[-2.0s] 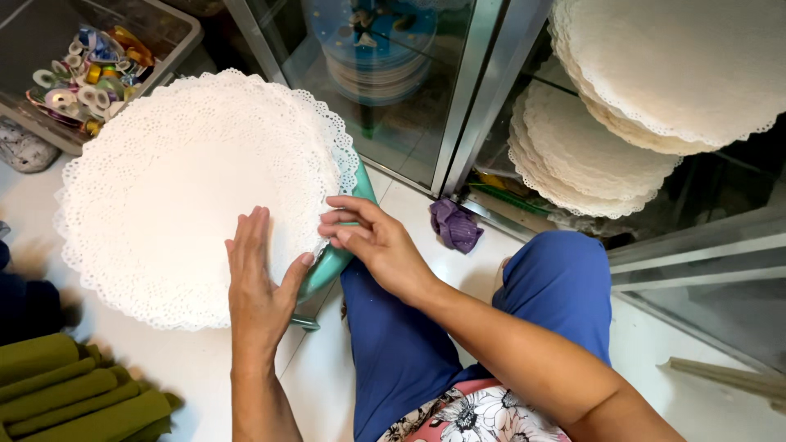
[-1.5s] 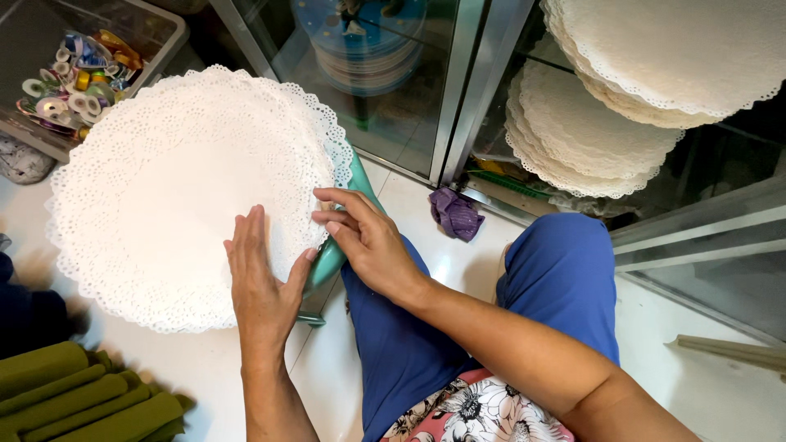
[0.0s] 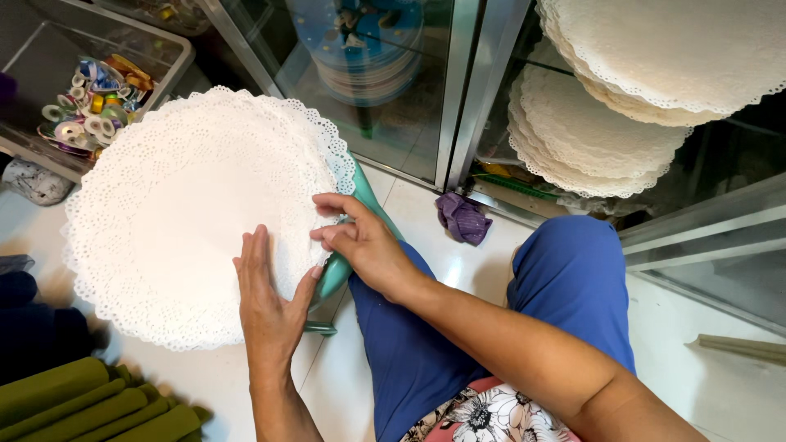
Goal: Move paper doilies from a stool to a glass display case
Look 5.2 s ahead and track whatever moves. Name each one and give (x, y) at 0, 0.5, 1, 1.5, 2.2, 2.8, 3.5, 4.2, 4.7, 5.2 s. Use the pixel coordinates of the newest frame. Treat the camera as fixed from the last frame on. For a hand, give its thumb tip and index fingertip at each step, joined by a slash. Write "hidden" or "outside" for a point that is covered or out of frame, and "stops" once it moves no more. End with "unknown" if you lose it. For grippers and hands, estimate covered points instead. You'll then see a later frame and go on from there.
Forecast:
white lace paper doily: (196, 223) (196, 222) (188, 225) (188, 221) (231, 209) (271, 201) (622, 103) (684, 14) stops
left hand: (315, 271)/(262, 231) (314, 271)/(263, 230) (304, 268)/(262, 231) (278, 265)/(270, 237) (232, 300)/(213, 260) (240, 306)/(227, 246) (509, 189)/(476, 141) (583, 84)/(571, 55) (584, 92)/(570, 54) (451, 170)/(436, 123)
right hand: (328, 231)/(316, 202) (324, 246)/(291, 210) (316, 251)/(299, 200) (324, 259)/(299, 221) (324, 248)/(310, 224) (382, 220)/(370, 183) (702, 150)/(740, 97) (765, 29)/outside (767, 44)/outside (690, 84)/(701, 52)

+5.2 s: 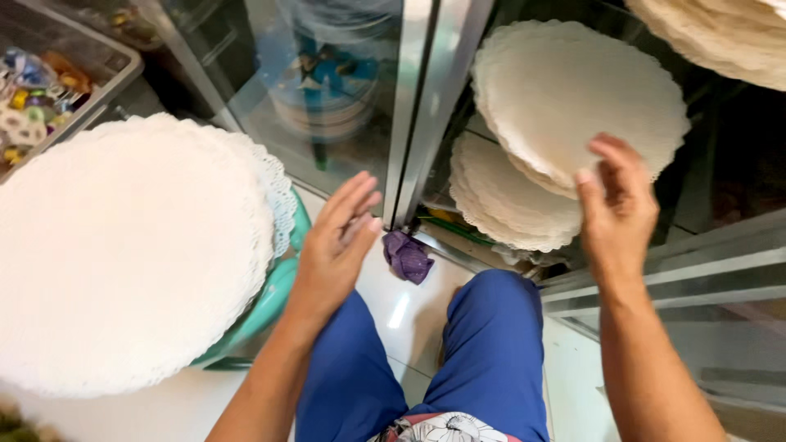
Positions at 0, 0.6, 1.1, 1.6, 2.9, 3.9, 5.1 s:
white lace paper doily: (123, 258) (123, 258) (123, 258) (123, 258) (103, 265) (108, 250) (456, 175)
left hand: (378, 224)/(368, 178) (214, 275)/(181, 236) (228, 279)/(191, 240) (221, 279)/(187, 241) (257, 312)/(189, 244) (170, 288)/(176, 264) (380, 188)/(371, 168)
right hand: (582, 171)/(590, 147) (274, 256)/(254, 234) (280, 259)/(267, 239) (270, 270)/(260, 248) (261, 278)/(254, 236) (261, 274)/(266, 226) (533, 216)/(592, 170)

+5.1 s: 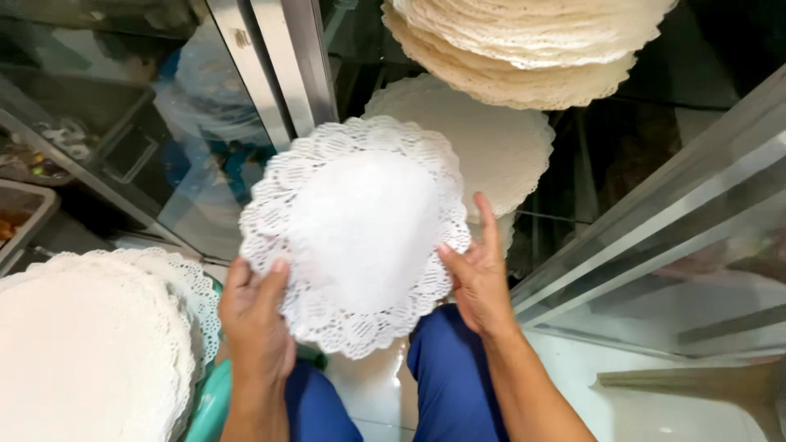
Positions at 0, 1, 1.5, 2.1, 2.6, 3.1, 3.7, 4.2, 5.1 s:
white lace paper doily: (359, 231) (461, 162) (455, 159) (465, 150) (483, 139) stops
white lace paper doily: (76, 362) (76, 362) (76, 362) (76, 362) (76, 362) (76, 362) (76, 362) outside (2, 421)
left hand: (283, 264)/(271, 248) (391, 178)/(368, 142) (386, 184)/(387, 163) (410, 206)/(393, 163) (305, 283)/(293, 247) (137, 415)/(83, 385) (171, 412)/(97, 381) (189, 410)/(110, 375) (139, 415)/(133, 403)
right hand: (436, 249)/(478, 194) (530, 174)/(541, 145) (516, 159)/(525, 127) (535, 168)/(556, 129) (493, 215)/(498, 193) (214, 356)/(200, 336) (196, 360)/(185, 340) (183, 368)/(164, 351) (178, 391)/(169, 350)

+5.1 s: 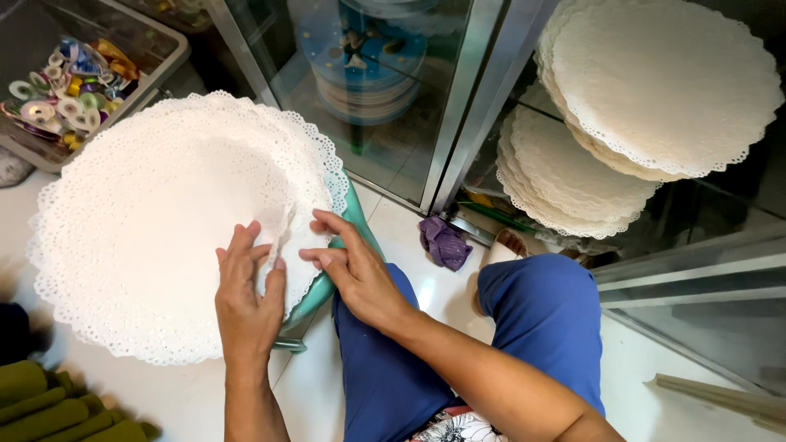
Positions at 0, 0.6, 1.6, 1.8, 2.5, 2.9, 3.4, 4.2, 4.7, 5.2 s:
white lace paper doily: (178, 231) (271, 199) (514, 131) (561, 141) (666, 82) (648, 89) (649, 88) (669, 79) stops
white lace paper doily: hidden (252, 193) (252, 193) (252, 193) (252, 193) (252, 193) (252, 193) (252, 193) (252, 193) (178, 233)
left hand: (278, 265)/(275, 253) (267, 265)/(266, 252) (442, 172)/(436, 149) (480, 161)/(482, 141) (578, 123)/(569, 80) (577, 133)/(577, 94) (565, 144)/(567, 100) (284, 228)/(269, 197) (313, 280)/(269, 229) (309, 279)/(264, 230)
right hand: (322, 254)/(317, 214) (330, 261)/(330, 214) (590, 222)/(623, 180) (633, 217)/(710, 175) (742, 135)/(772, 99) (708, 138)/(730, 108) (730, 139)/(766, 113) (511, 212)/(507, 188) (346, 249)/(334, 227) (336, 247)/(328, 220)

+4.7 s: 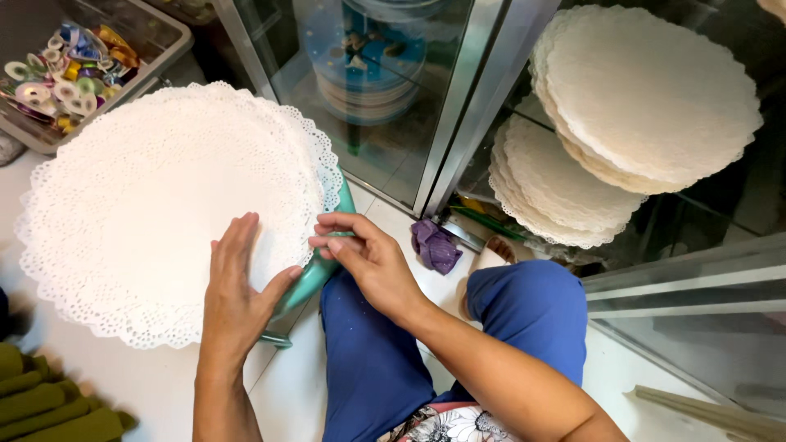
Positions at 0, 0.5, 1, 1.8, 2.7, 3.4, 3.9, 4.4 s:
white lace paper doily: (166, 219) (162, 218) (160, 217) (160, 218) (155, 223) (273, 238) (364, 200) (559, 179)
left hand: (296, 272)/(255, 219) (292, 272)/(249, 220) (301, 281)/(253, 222) (265, 263)/(264, 258) (217, 267)/(217, 256) (180, 311)/(186, 250) (262, 239)/(269, 241) (464, 213)/(426, 165)
right hand: (330, 242)/(320, 221) (321, 240)/(315, 214) (304, 237)/(296, 207) (303, 256)/(297, 212) (298, 265)/(291, 229) (366, 234)/(346, 209) (472, 233)/(469, 197) (638, 216)/(660, 177)

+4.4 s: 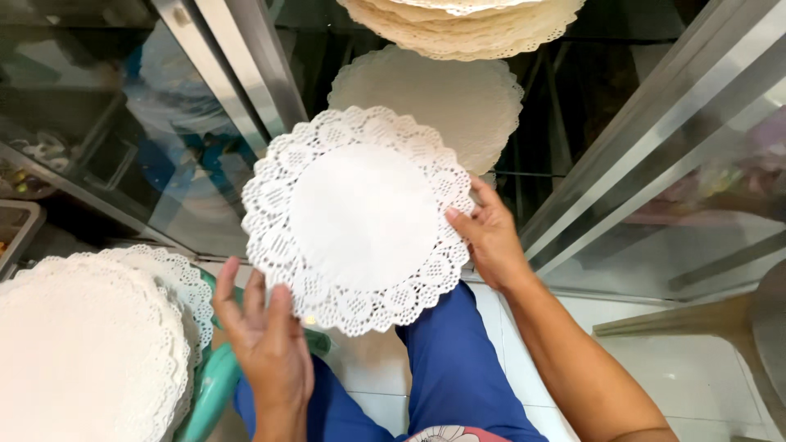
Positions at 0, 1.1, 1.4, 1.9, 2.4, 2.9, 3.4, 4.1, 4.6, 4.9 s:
white lace paper doily: (360, 219) (424, 119) (423, 120) (430, 120) stops
white lace paper doily: (71, 356) (71, 356) (71, 356) (71, 356) (71, 356) (71, 356) (44, 401) (36, 404) stops
left hand: (280, 288)/(235, 260) (393, 187)/(384, 164) (396, 201)/(385, 171) (282, 298)/(270, 265) (100, 404)/(71, 381) (112, 426)/(83, 402) (168, 414)/(115, 389) (182, 411)/(118, 385) (162, 409)/(123, 388) (140, 407)/(139, 400)
right hand: (448, 214)/(457, 173) (488, 143)/(485, 120) (485, 144)/(481, 121) (512, 157)/(525, 135) (338, 262)/(331, 240) (186, 367)/(169, 350) (197, 373)/(182, 340) (176, 414)/(130, 374) (166, 433)/(126, 395) (172, 437)/(136, 397)

